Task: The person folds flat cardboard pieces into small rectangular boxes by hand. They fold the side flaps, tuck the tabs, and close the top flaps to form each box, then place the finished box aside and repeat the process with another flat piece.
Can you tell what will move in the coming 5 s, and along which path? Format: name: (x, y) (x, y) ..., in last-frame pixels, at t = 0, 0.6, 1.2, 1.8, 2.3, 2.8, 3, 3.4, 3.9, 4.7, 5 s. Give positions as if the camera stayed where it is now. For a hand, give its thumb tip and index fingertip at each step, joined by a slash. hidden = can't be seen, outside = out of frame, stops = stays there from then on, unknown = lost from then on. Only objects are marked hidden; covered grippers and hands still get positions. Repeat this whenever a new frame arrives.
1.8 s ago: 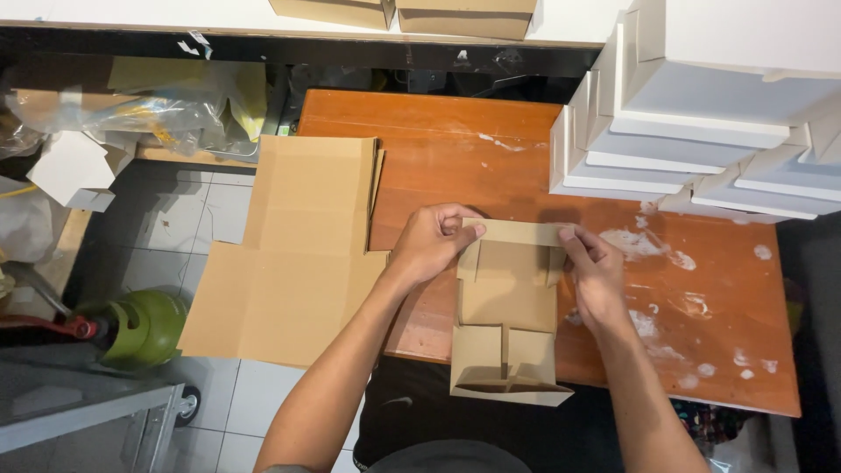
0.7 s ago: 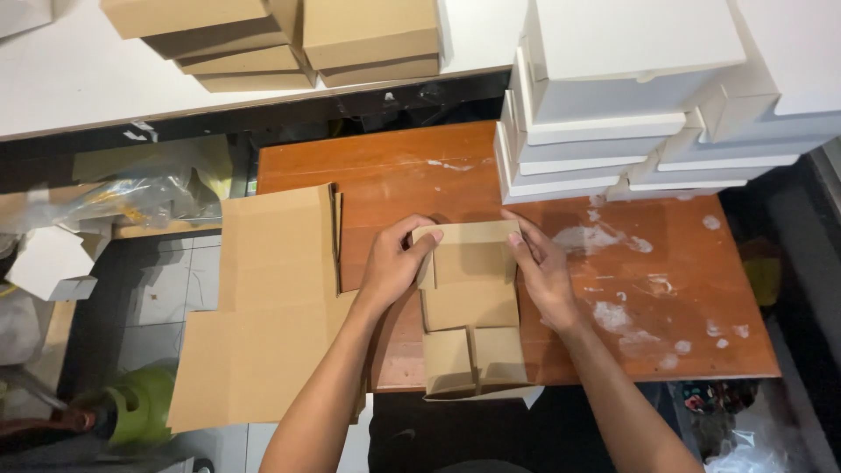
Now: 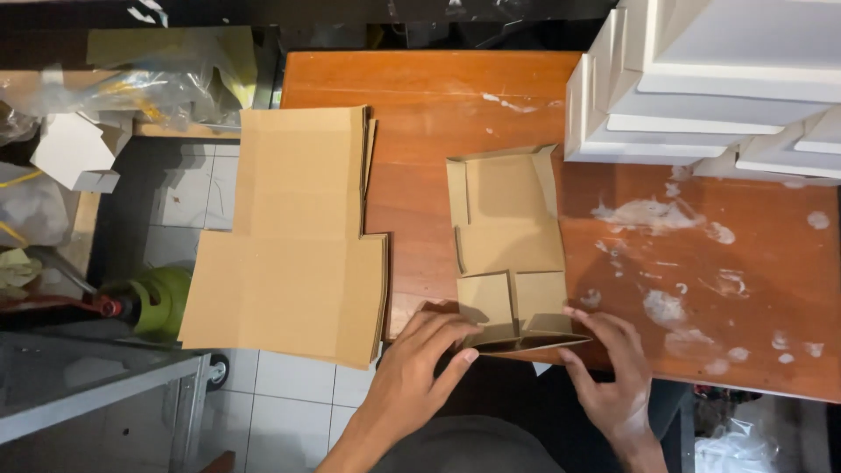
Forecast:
brown cardboard folding box: (510, 252) (486, 260) (486, 291) (488, 270) (490, 247) (493, 236) (491, 239) (496, 247) (515, 299) (511, 261) (517, 253)
left hand: (472, 350)/(479, 334) (462, 395)/(496, 347) (419, 382)/(418, 348) (439, 327)/(407, 278) (434, 294)/(427, 253) (441, 292)/(436, 213) (435, 293)/(443, 212) (429, 306)/(418, 225) (489, 308)/(456, 266) (438, 236)/(463, 199) (441, 229)/(454, 210)
right hand: (562, 347)/(580, 315) (538, 379)/(550, 369) (583, 375)/(589, 361) (577, 318)/(588, 287) (571, 298)/(566, 260) (561, 269)/(552, 241) (556, 273)/(552, 229) (552, 276)/(559, 225) (543, 290)/(543, 245) (576, 234)/(572, 196) (575, 238)/(573, 202)

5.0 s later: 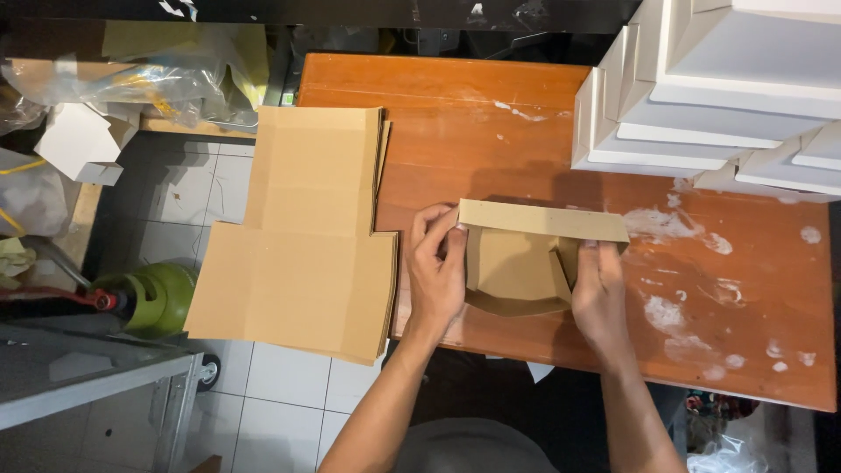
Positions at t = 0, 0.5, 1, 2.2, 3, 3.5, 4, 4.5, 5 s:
brown cardboard folding box: (528, 256) (524, 248) (522, 264) (512, 276) (511, 224) (512, 224) (518, 210) (524, 219) (539, 241)
left hand: (455, 231)/(468, 214) (446, 223)/(460, 201) (446, 247)/(467, 205) (445, 294)/(461, 219) (469, 240)/(425, 173) (518, 299)/(489, 257) (519, 288)/(495, 237) (518, 279)/(469, 193) (546, 305)/(492, 221)
right hand: (584, 243)/(582, 210) (593, 229)/(561, 242) (601, 243)/(571, 226) (574, 267)/(566, 241) (562, 282)/(567, 242) (506, 310)/(550, 248) (506, 283)/(538, 238) (512, 271)/(527, 232) (538, 279)/(560, 249)

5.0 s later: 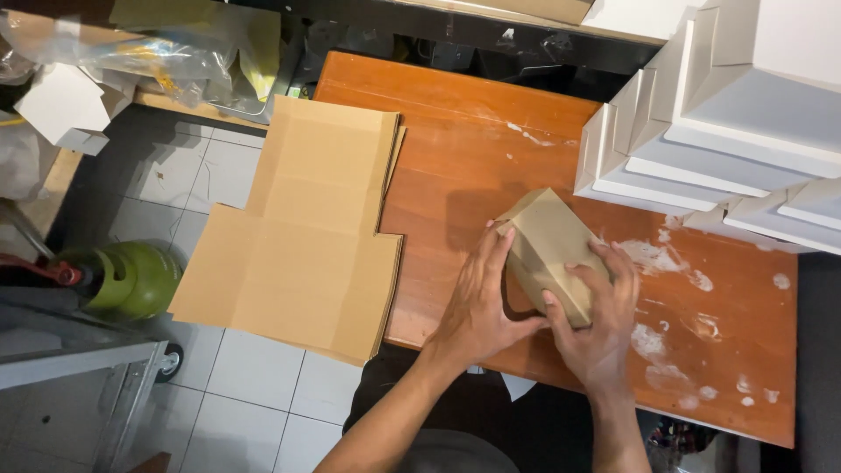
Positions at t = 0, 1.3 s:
left hand: (550, 320)/(509, 232) (501, 288)/(492, 225)
right hand: (547, 293)/(572, 267) (626, 272)/(628, 246)

